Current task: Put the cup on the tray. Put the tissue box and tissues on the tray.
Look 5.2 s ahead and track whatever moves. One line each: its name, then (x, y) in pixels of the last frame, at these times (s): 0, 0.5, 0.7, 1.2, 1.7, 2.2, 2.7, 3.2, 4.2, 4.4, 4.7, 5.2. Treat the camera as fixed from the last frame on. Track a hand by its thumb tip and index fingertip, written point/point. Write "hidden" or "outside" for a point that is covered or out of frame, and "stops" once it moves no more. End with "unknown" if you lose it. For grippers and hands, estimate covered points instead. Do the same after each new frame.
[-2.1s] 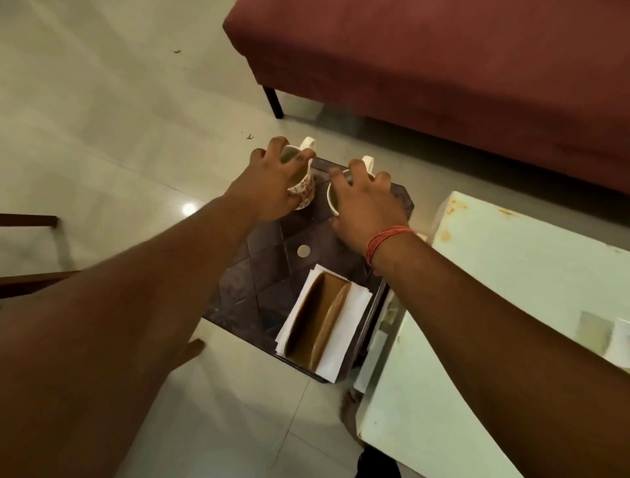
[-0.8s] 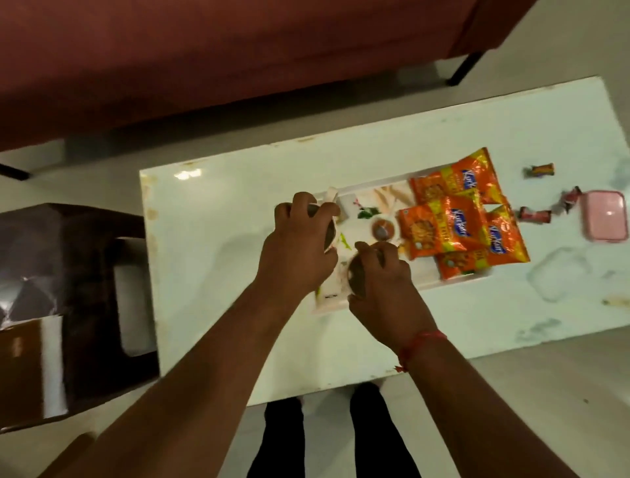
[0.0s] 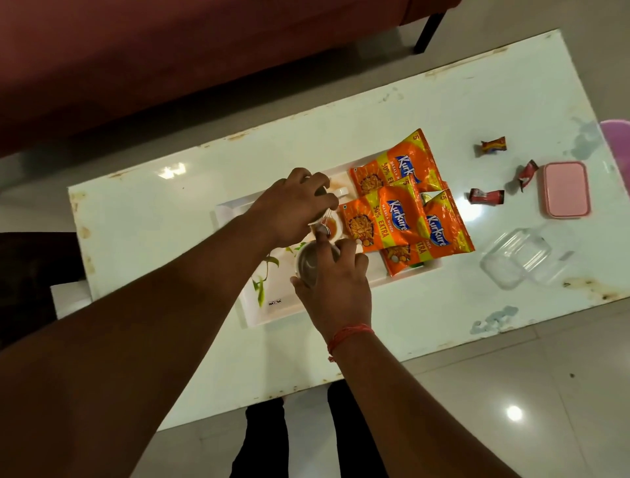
wooden tissue holder: outside outside outside outside outside outside (25, 357) (227, 278) (273, 253) stops
left hand: (307, 225)/(333, 200) (305, 226)/(333, 198) (309, 230)/(339, 192) (167, 263)/(157, 220) outside outside outside (174, 273)/(192, 270) (132, 288)/(150, 273) (30, 341)/(51, 316) outside outside
right hand: (294, 279)/(324, 231) (295, 279)/(324, 233) (292, 280)/(325, 234) (186, 321)/(212, 268) outside outside outside (205, 314)/(180, 283) (185, 316)/(192, 256) (91, 358)/(99, 306) outside/(0, 385) outside/(8, 400)

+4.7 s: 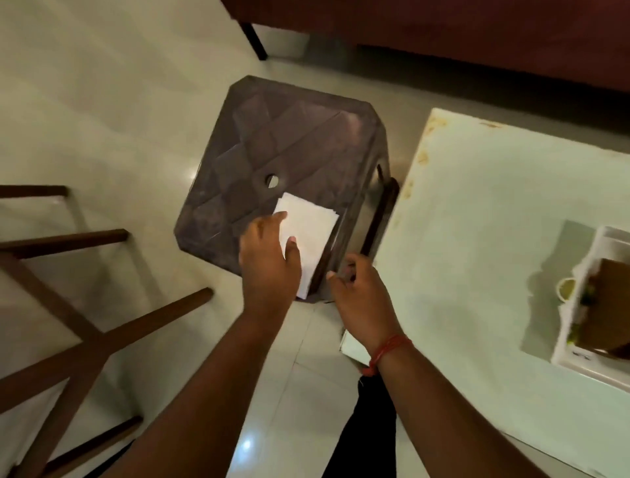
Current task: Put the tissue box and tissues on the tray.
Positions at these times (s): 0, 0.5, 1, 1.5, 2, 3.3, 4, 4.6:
stack of white tissues: (304, 239) (303, 252) (438, 324) (583, 344) outside outside outside outside
left hand: (293, 235)/(280, 216) (298, 280)/(288, 270) (405, 308)/(428, 322) (571, 330)/(549, 305) outside outside outside (619, 286)/(578, 258)
right hand: (329, 269)/(341, 254) (317, 267)/(328, 267) (453, 334)/(429, 298) outside/(626, 322) outside outside/(628, 353) outside outside

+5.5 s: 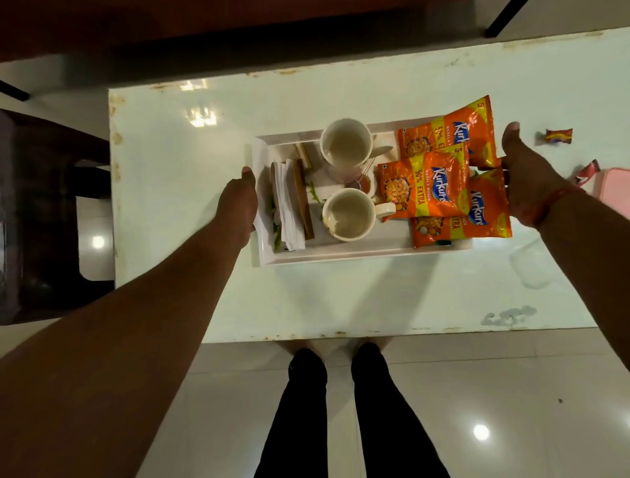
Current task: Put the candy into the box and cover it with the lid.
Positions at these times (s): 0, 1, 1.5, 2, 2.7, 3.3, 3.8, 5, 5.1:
red wrapped candy: (532, 188) (532, 188) (532, 188) (532, 188) (608, 197) (614, 262) (628, 264) stops
red wrapped candy: (587, 173) (587, 173) (587, 173) (587, 173) (616, 186) (603, 250) (603, 250) (603, 250) hidden
gold wrapped candy: (558, 136) (558, 136) (558, 136) (558, 136) (558, 136) (558, 136) (569, 178) (628, 263) (628, 263)
pink lid: (615, 190) (615, 190) (615, 190) (615, 190) (615, 190) (615, 190) (615, 190) outside outside
left hand: (247, 169)/(253, 187) (253, 169)/(237, 171) (434, 161)/(411, 107) (571, 195)/(585, 153) (590, 204)/(578, 189) (589, 273)/(577, 243) (581, 231)/(570, 200) (613, 202)/(594, 189) (621, 206)/(612, 196)
right hand: (510, 125)/(465, 158) (501, 124)/(481, 153) (485, 182)/(518, 135) (609, 199)/outside (625, 191)/(621, 182) (606, 166)/(613, 136) (587, 178)/(575, 169) outside outside

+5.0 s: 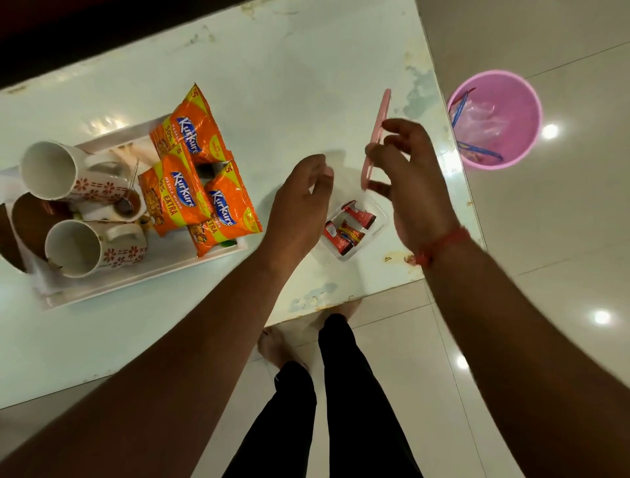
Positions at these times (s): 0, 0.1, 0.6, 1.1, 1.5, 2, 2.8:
pink lid: (376, 139) (365, 169) (356, 223) (358, 225) (357, 225) (309, 163) (278, 154)
clear plastic box: (349, 227) (349, 227) hidden hidden hidden (315, 174) hidden
left hand: (329, 171)/(326, 157) (336, 174)/(339, 162) (332, 205)/(336, 192) (335, 213)/(347, 188) (327, 227)/(346, 184) (301, 192)/(291, 161) (274, 185)/(258, 140)
right hand: (371, 149)/(379, 126) (368, 182)/(366, 158) (371, 227)/(383, 226) (373, 235)/(396, 215) (367, 233)/(395, 210) (337, 185)/(337, 153) (315, 165)/(325, 129)

